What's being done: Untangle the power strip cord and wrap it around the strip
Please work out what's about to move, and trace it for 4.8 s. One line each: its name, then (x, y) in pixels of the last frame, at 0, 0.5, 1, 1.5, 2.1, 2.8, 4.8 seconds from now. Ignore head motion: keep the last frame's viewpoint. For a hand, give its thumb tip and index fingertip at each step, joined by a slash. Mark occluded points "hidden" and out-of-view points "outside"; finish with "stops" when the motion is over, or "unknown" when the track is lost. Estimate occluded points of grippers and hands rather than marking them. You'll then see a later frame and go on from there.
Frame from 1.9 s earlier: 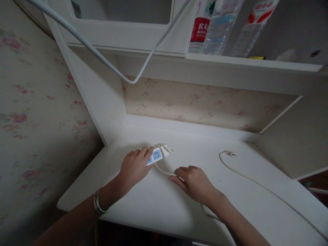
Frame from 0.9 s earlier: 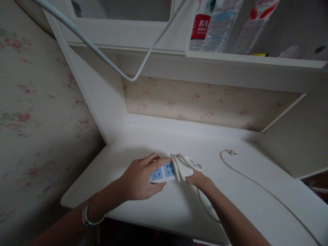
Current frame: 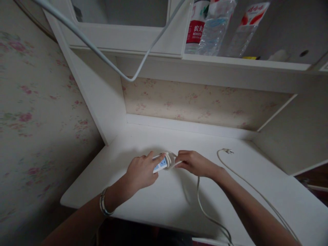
white power strip with blue sockets and cord: (160, 163) (155, 162) (168, 180) (167, 166) (156, 149) (174, 184) (155, 155)
left hand: (154, 171)/(165, 154) (147, 169)/(158, 154) (160, 190)/(174, 169) (161, 175)/(169, 149) (155, 156)/(154, 140) (175, 202)/(180, 174) unknown
right hand: (176, 165)/(175, 166) (175, 162)/(179, 162) (167, 142)/(173, 147) (168, 164)/(168, 164) (176, 173)/(183, 177) (170, 147)/(181, 160) (177, 166)/(175, 152)

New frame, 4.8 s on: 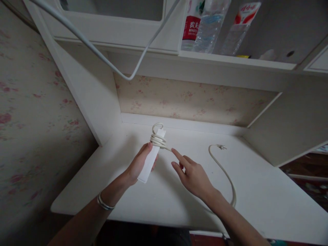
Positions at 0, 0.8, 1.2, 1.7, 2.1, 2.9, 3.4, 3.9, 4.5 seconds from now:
white power strip with blue sockets and cord: (152, 154) (158, 161) (159, 162) (161, 162) (168, 162) (173, 169) (165, 150) (169, 157) (176, 168)
right hand: (175, 164)/(173, 150) (172, 159)/(169, 154) (171, 160)/(167, 158) (184, 156)/(180, 151) (178, 166)/(172, 162) (177, 160)/(176, 160) (180, 181)/(183, 189) (182, 176)/(186, 177) (174, 146)/(185, 157)

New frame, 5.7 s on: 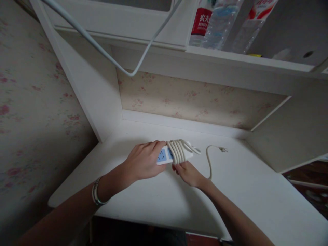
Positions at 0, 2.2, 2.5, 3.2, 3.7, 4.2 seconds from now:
white power strip with blue sockets and cord: (168, 154) (181, 166) (182, 164) (170, 156) (186, 203) (172, 155)
left hand: (163, 161)/(166, 146) (179, 177)/(179, 153) (182, 176)/(183, 149) (163, 164)/(168, 154) (178, 211)/(185, 195) (168, 166)/(167, 148)

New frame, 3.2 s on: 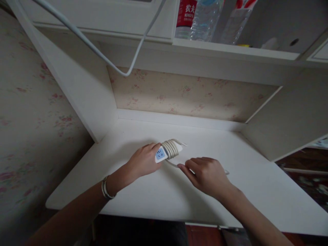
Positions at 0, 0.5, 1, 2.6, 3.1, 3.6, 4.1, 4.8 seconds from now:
white power strip with blue sockets and cord: (164, 151) (179, 195) (166, 150) (166, 171) (164, 159) (166, 177) (171, 181) (176, 174)
left hand: (157, 159)/(163, 149) (172, 203)/(179, 187) (162, 161)/(160, 143) (159, 185)/(162, 164) (162, 166)/(162, 152) (164, 185)/(167, 170) (166, 188)/(170, 181) (173, 180)/(174, 169)
right hand: (181, 168)/(189, 173) (173, 141)/(180, 156) (177, 156)/(178, 169) (171, 173)/(173, 191) (172, 194)/(168, 193) (172, 173)/(173, 180) (172, 171)/(177, 176) (178, 180)/(178, 171)

